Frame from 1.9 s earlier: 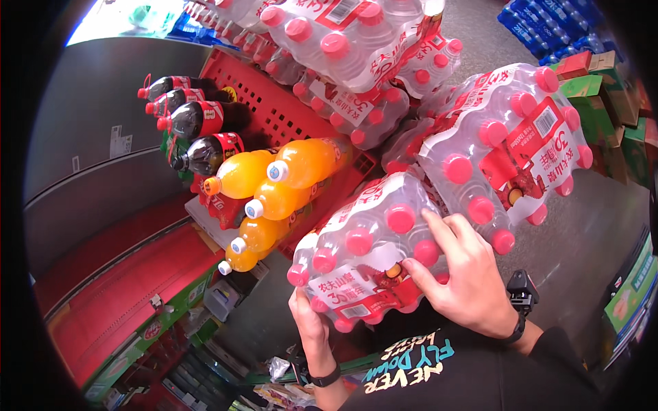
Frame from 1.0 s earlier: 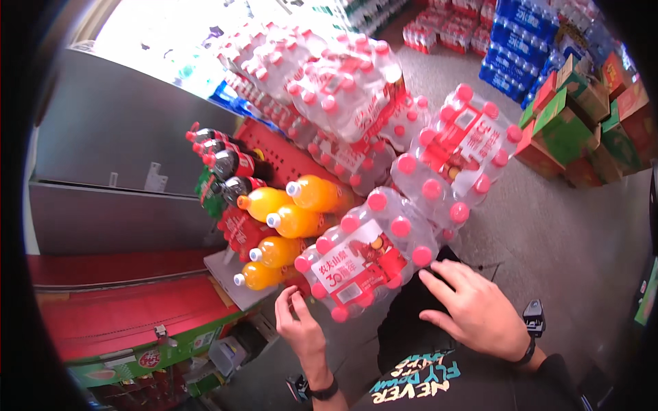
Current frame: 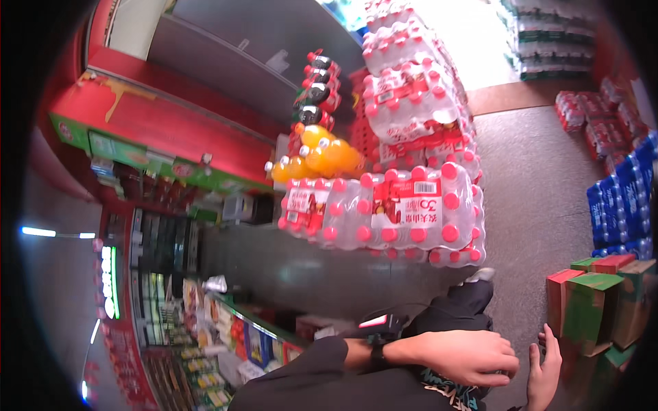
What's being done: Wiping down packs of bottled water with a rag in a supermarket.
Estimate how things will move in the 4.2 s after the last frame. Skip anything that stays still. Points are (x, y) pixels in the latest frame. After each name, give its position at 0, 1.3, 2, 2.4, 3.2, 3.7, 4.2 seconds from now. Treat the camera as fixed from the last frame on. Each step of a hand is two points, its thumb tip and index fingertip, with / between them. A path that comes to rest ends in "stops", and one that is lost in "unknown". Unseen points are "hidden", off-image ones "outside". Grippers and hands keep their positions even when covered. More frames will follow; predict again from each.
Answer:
left hand: (502, 385)/(501, 375) (567, 116)/(564, 124) (612, 92)/(610, 97) (608, 94)/(606, 98) (605, 104)/(601, 108) stops

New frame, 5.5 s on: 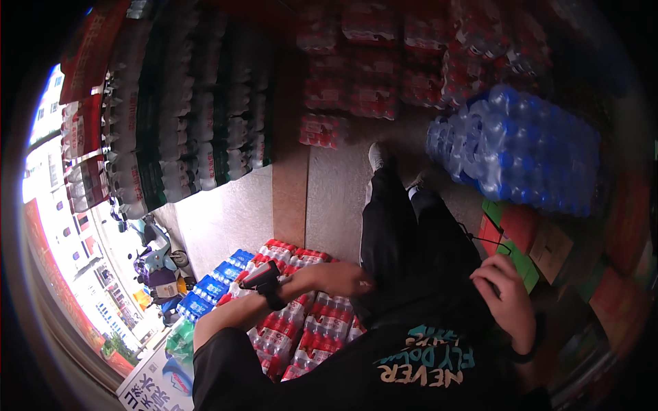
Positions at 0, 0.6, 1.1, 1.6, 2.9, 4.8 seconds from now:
red-capped water bottle pack: (323, 130) (323, 130) (329, 135) (339, 133) (618, 200) (635, 221)
left hand: (368, 288)/(365, 290) (313, 139)/(306, 144) (317, 133)/(308, 133) (337, 136)/(335, 138) unknown
right hand: (477, 284)/(477, 282) (502, 190)/(526, 171) unknown

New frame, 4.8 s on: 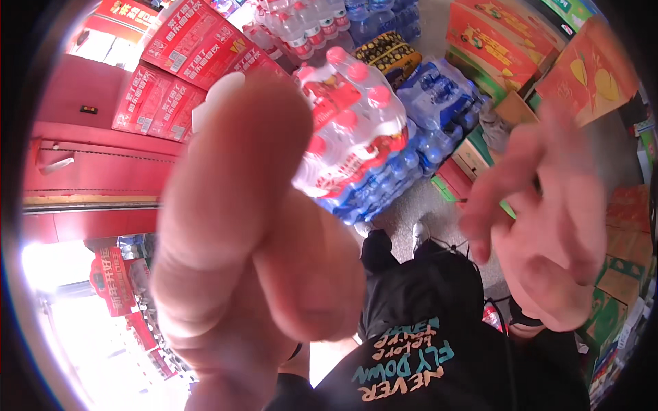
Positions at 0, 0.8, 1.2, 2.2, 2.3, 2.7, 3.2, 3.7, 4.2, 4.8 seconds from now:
red-capped water bottle pack: (344, 123) (344, 123) (344, 123) (344, 123) (344, 123) (344, 123) (344, 123) (344, 123) (322, 65) (320, 118)
gray rag: (495, 132) (495, 132) (495, 132) (495, 132) (495, 132) (495, 132) (495, 132) (495, 132) (444, 51) (338, 70)
left hand: outside/(153, 82) outside outside/(386, 410) (202, 192)/(187, 174) (170, 162)/(183, 118) (134, 115)/(157, 51) (218, 73)/(257, 54) (252, 164)/(251, 165) (266, 171)/(280, 169) (301, 163)/(306, 172)
right hand: (552, 265)/(523, 97) (616, 283)/(602, 190) (595, 303)/(576, 220) (438, 149)/(417, 155) (419, 138)/(411, 162) (389, 158)/(374, 185) (475, 147)/(463, 160) (481, 145)/(484, 124) (448, 76)/(445, 50) (349, 79)/(350, 65)

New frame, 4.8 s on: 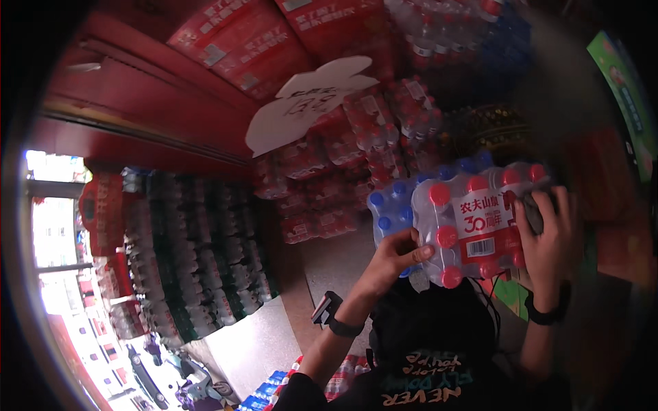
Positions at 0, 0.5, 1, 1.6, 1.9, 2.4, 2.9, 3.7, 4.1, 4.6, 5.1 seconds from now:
red-capped water bottle pack: (481, 223) (477, 221) (468, 224) (475, 216) (483, 217) (483, 214) (494, 217) (510, 200) (487, 216) (477, 223) (471, 240)
gray rag: (537, 209) (461, 232) (368, 241) (397, 226) (432, 177) (454, 164) (508, 163) (478, 154) (469, 164) (457, 175) (436, 179)
left hand: (431, 249)/(424, 251) (408, 233)/(425, 241) (303, 243)/(351, 221) (401, 221)/(401, 216) (438, 177)/(433, 167) (454, 175)/(449, 163) (499, 164)/(496, 159) (476, 160)/(468, 154) (470, 171)/(466, 166) (459, 177)/(455, 175) (437, 183)/(435, 177)
right hand: (526, 205)/(537, 196) (435, 233)/(443, 220) (324, 290)/(341, 235) (479, 253)/(505, 224) (479, 256)/(508, 229) (464, 256)/(493, 226) (452, 260)/(484, 224) (513, 276)/(525, 227) (510, 280)/(524, 237) (514, 281)/(530, 235) (512, 265)/(532, 230)

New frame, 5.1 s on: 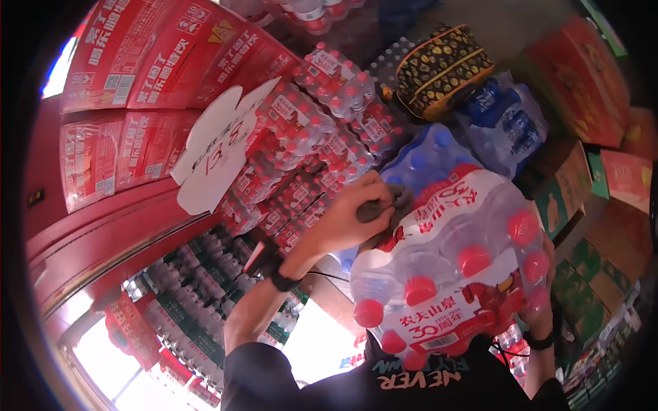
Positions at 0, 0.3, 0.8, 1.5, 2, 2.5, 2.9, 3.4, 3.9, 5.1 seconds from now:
red-capped water bottle pack: (450, 269) (446, 265) (453, 263) (469, 291) (453, 254) (445, 251) (450, 252) (488, 326) (469, 315) (459, 261)
gray rag: (385, 213) (376, 216) (406, 333) (552, 243) (466, 350) (470, 301) (409, 352) (478, 353) (451, 345) (390, 323)
left hand: (388, 214)/(383, 209) (378, 214)/(373, 211) (401, 347)/(413, 356) (568, 207)/(572, 212) (461, 341)/(465, 348) (469, 281)/(462, 288) (404, 342)/(401, 351) (490, 339)/(485, 310) (369, 364)/(342, 340) (387, 249)/(384, 230)
right hand: (505, 288)/(531, 227) (515, 297)/(531, 233) (506, 282)/(534, 245) (500, 286)/(533, 241) (491, 282)/(520, 239) (492, 273)/(521, 232) (507, 278)/(538, 239) (447, 374)/(481, 373) (437, 348)/(426, 370) (376, 332)/(373, 337)

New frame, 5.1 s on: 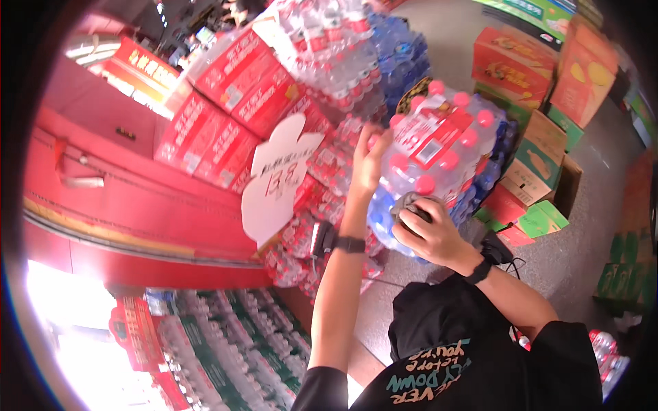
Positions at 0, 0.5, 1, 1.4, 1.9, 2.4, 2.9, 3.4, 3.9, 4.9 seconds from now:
red-capped water bottle pack: (440, 144) (433, 150) (421, 156) (425, 155) (405, 161) (407, 162) (428, 163) (432, 152) (425, 163) (410, 180)
gray rag: (413, 210) (458, 175) (454, 169) (453, 199) (452, 205) (476, 187) (482, 188) (496, 145) (497, 139) (495, 138)
left hand: (389, 134)/(387, 132) (377, 135)/(379, 131) (368, 155)/(367, 145) (374, 151)/(374, 142) (346, 149)/(348, 142) (344, 153)/(353, 144) (372, 156)/(374, 149) (382, 147)/(383, 140) (374, 159)/(372, 151) (355, 146)/(366, 155)
right hand: (406, 236)/(403, 234) (448, 197)/(449, 193) (451, 202)/(454, 201) (456, 224)/(454, 220) (449, 222)/(449, 216) (469, 207)/(469, 199) (481, 202)/(478, 193) (485, 149)/(498, 130) (488, 140)/(488, 135) (491, 139)/(486, 125)

